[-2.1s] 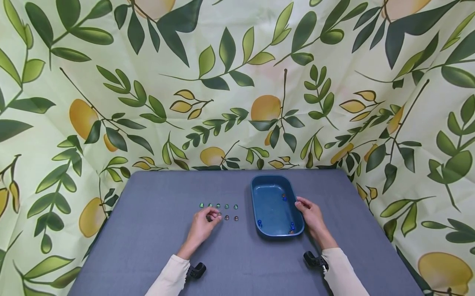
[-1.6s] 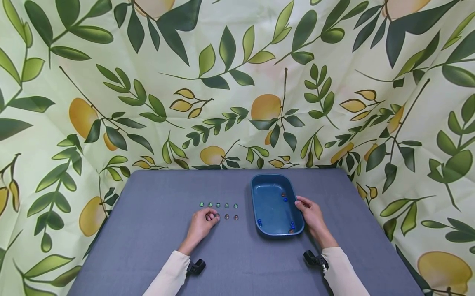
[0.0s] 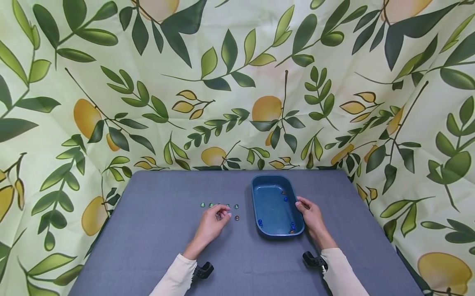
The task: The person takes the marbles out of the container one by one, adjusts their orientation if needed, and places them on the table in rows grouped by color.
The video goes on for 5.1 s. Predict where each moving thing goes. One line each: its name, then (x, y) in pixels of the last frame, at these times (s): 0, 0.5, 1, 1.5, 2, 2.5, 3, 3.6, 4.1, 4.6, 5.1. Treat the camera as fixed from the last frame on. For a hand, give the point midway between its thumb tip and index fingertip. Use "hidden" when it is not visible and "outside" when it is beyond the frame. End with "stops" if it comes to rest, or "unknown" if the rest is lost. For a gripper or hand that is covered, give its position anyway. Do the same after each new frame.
dark brown glass marble: hidden hidden hidden hidden hidden hidden hidden (289, 216) (286, 210) (278, 204) (268, 203)
left hand: (231, 215) (249, 212) (272, 202) (285, 202) (291, 212) (294, 217) (297, 220) (295, 218) (290, 212) (281, 205) (271, 205)

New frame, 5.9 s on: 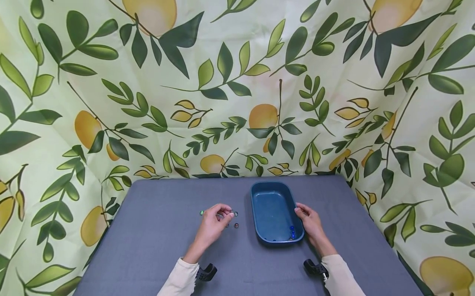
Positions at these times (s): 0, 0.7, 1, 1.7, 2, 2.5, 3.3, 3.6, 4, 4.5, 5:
dark brown glass marble: (232, 214) (213, 223) (210, 224) stops
left hand: (235, 215) (215, 226) (211, 227) (210, 229) (210, 229) (211, 227) (241, 217) (253, 215) (257, 216) (256, 217) (261, 211)

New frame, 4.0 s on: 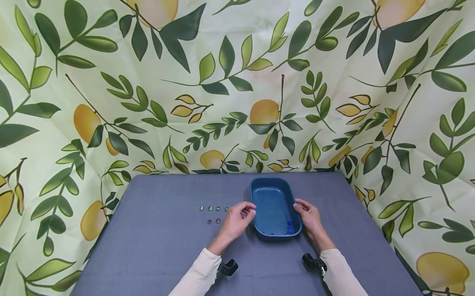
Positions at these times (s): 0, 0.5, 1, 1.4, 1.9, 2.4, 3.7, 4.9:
reddish-brown glass marble: (288, 234) (288, 234) (288, 234) (288, 234) (288, 234) (288, 234) (288, 201) (287, 204)
left hand: (257, 212) (257, 213) (261, 207) (274, 197) (281, 197) (286, 203) (291, 210) (288, 204)

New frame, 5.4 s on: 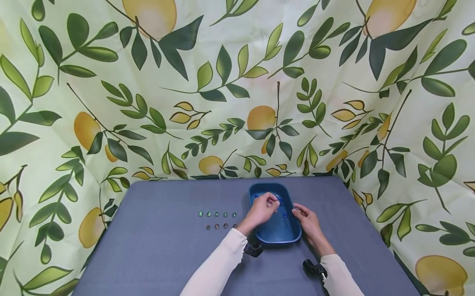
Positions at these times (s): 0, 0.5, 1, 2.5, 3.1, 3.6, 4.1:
reddish-brown glass marble: (278, 203) (267, 203) (248, 204) (199, 225) stops
left hand: (281, 205) (270, 204) (251, 206) (200, 227) (199, 229) (201, 221) (235, 209)

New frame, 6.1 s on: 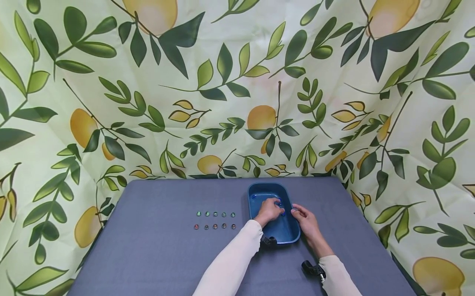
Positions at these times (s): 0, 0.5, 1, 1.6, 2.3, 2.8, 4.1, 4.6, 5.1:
blue glass marble: hidden hidden hidden (283, 216) (285, 212) (280, 210) (234, 233) (232, 236) (233, 239)
left hand: (285, 207) (286, 208) (287, 215) (289, 221) (291, 215) (284, 212) (237, 237) (234, 240) (235, 244)

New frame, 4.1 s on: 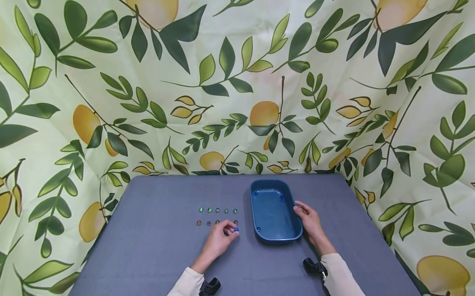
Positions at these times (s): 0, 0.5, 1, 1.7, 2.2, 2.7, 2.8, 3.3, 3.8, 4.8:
left hand: (239, 234) (237, 237) (237, 240) (237, 237) (238, 224) (258, 207) (261, 204) (276, 191) (278, 188) (287, 200)

